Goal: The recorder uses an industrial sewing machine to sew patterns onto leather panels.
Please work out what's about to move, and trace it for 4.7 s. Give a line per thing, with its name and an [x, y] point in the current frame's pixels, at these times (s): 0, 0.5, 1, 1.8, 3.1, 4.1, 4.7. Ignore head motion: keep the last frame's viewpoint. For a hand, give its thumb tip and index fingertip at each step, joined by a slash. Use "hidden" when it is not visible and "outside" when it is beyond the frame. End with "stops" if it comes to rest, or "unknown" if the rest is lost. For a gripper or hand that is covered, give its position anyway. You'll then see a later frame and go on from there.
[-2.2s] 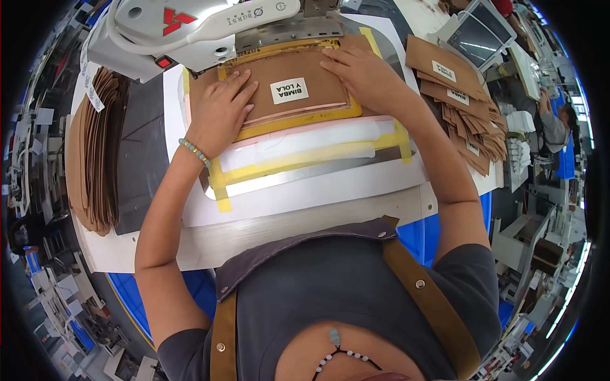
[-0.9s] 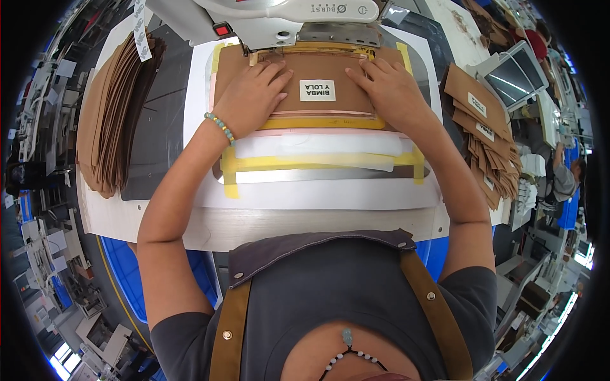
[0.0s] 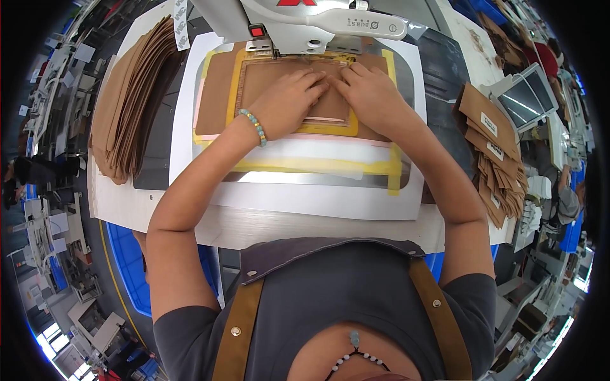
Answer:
brown leather panel with labelled pocket: [291, 93] [267, 93] [264, 95] [262, 89] [271, 61] [286, 59] [349, 61]
translucent white strip: [300, 166] [300, 166] [300, 166] [300, 166] [300, 166] [274, 111] [329, 109]
left hand: [310, 100]/[325, 84] [295, 94]/[311, 77] [272, 122]/[287, 100] [285, 131]/[299, 106] [278, 69]/[281, 58] [214, 67]/[211, 54] [278, 54]/[270, 52]
right hand: [348, 94]/[336, 80] [342, 101]/[328, 86] [356, 112]/[338, 100] [354, 102]/[334, 89] [366, 89]/[352, 79] [312, 116]/[305, 104] [349, 104]/[353, 100]

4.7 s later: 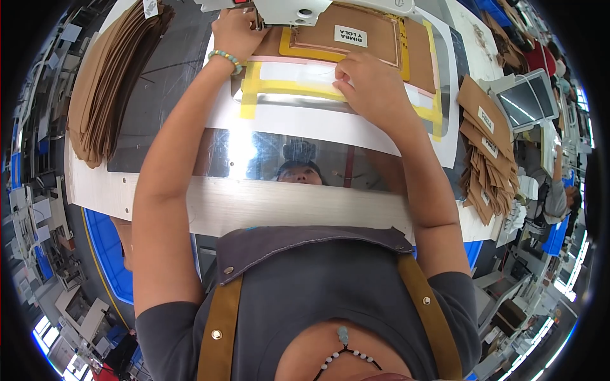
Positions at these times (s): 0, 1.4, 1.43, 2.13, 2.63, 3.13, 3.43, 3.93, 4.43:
brown leather panel with labelled pocket: [341, 38] [136, 263] [137, 259] [124, 236] stops
translucent white strip: [315, 88] [351, 16] [364, 20] [396, 98] [393, 97] [411, 57] [333, 39] [309, 40] [348, 45]
left hand: [263, 28]/[255, 26] [133, 280]/[123, 287] [126, 274]/[113, 286] [351, 172]/[375, 147] [360, 130]/[367, 89] [307, 110]/[314, 71] [277, 84]/[275, 50] [292, 85]/[282, 49] [285, 82]/[276, 52]
right hand: [338, 84]/[342, 79] [377, 27]/[358, 27] [381, 20]/[360, 21] [385, 79]/[379, 88] [384, 81]/[380, 91] [413, 54]/[406, 57] [344, 35]/[341, 34] [318, 41]/[317, 37] [389, 58]/[390, 56]

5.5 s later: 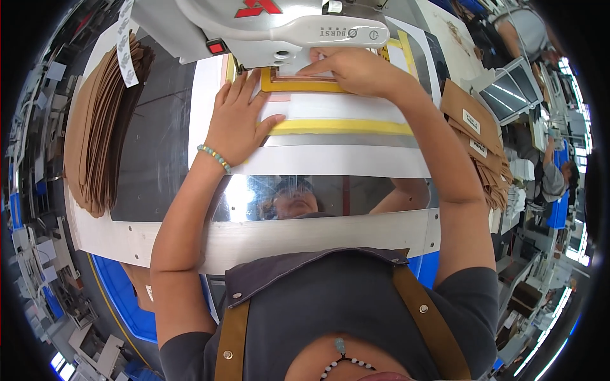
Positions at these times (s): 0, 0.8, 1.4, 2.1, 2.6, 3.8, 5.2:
translucent white strip: [297, 69] [322, 69] hidden hidden hidden hidden hidden
plain brown leather panel: hidden hidden hidden [77, 131] [75, 122] [140, 135] [346, 69]
left hand: [279, 116]/[265, 86] [290, 133]/[290, 96] [278, 144]/[275, 109] [86, 100]/[87, 91] [90, 95]/[91, 90] [181, 147]/[185, 123] [231, 104]/[243, 91]
right hand: [335, 73]/[300, 74] [354, 145]/[345, 123] [376, 127]/[380, 102] [380, 118]/[369, 103] [380, 119]/[369, 106] [247, 124]/[234, 116] [414, 115]/[410, 104]

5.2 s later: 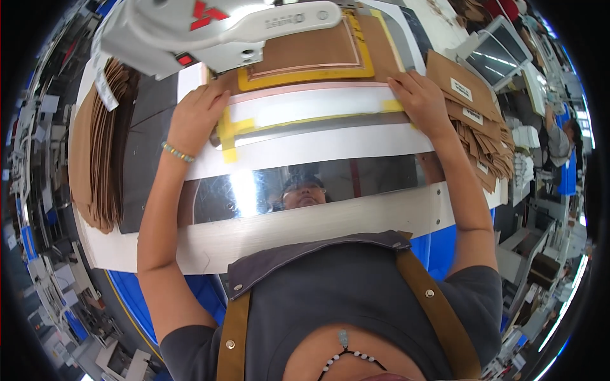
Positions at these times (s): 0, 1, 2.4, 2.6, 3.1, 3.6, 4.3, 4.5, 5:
plain brown leather panel: [305, 55] [316, 58] [338, 51] stops
small brown pocket piece with white label: [460, 84] [460, 84] [460, 84] [460, 84] [449, 82] [307, 42] [286, 54] [285, 54] [275, 55]
left hand: [217, 108]/[226, 95] [214, 124]/[214, 97] [210, 124]/[211, 102] [209, 122]/[211, 100] [204, 125]/[204, 103] [211, 117]/[210, 88] [234, 62]/[242, 47] [236, 62]/[241, 47] [243, 57]/[246, 42]
right hand: [400, 92]/[394, 81] [387, 104]/[387, 78] [395, 99]/[394, 77] [471, 74]/[471, 63] [455, 85]/[455, 84] [316, 26]/[306, 24] [301, 48]/[285, 46] [301, 47]/[284, 45] [278, 67]/[259, 65]

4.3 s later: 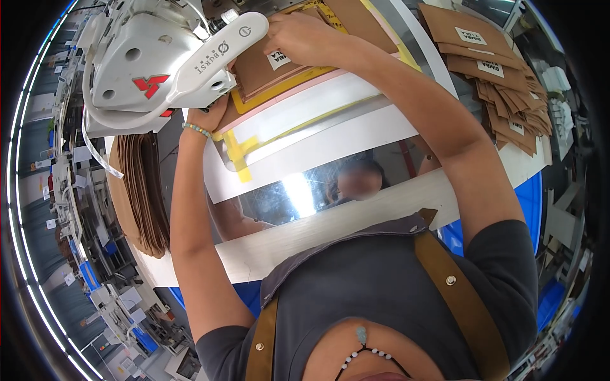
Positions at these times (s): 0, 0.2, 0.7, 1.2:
small brown pocket piece with white label: [276, 57] [275, 57] [265, 63] [265, 62]
right hand: [284, 48]/[268, 51] [283, 47]/[267, 51] [269, 75]/[250, 79] [269, 79]/[252, 90]

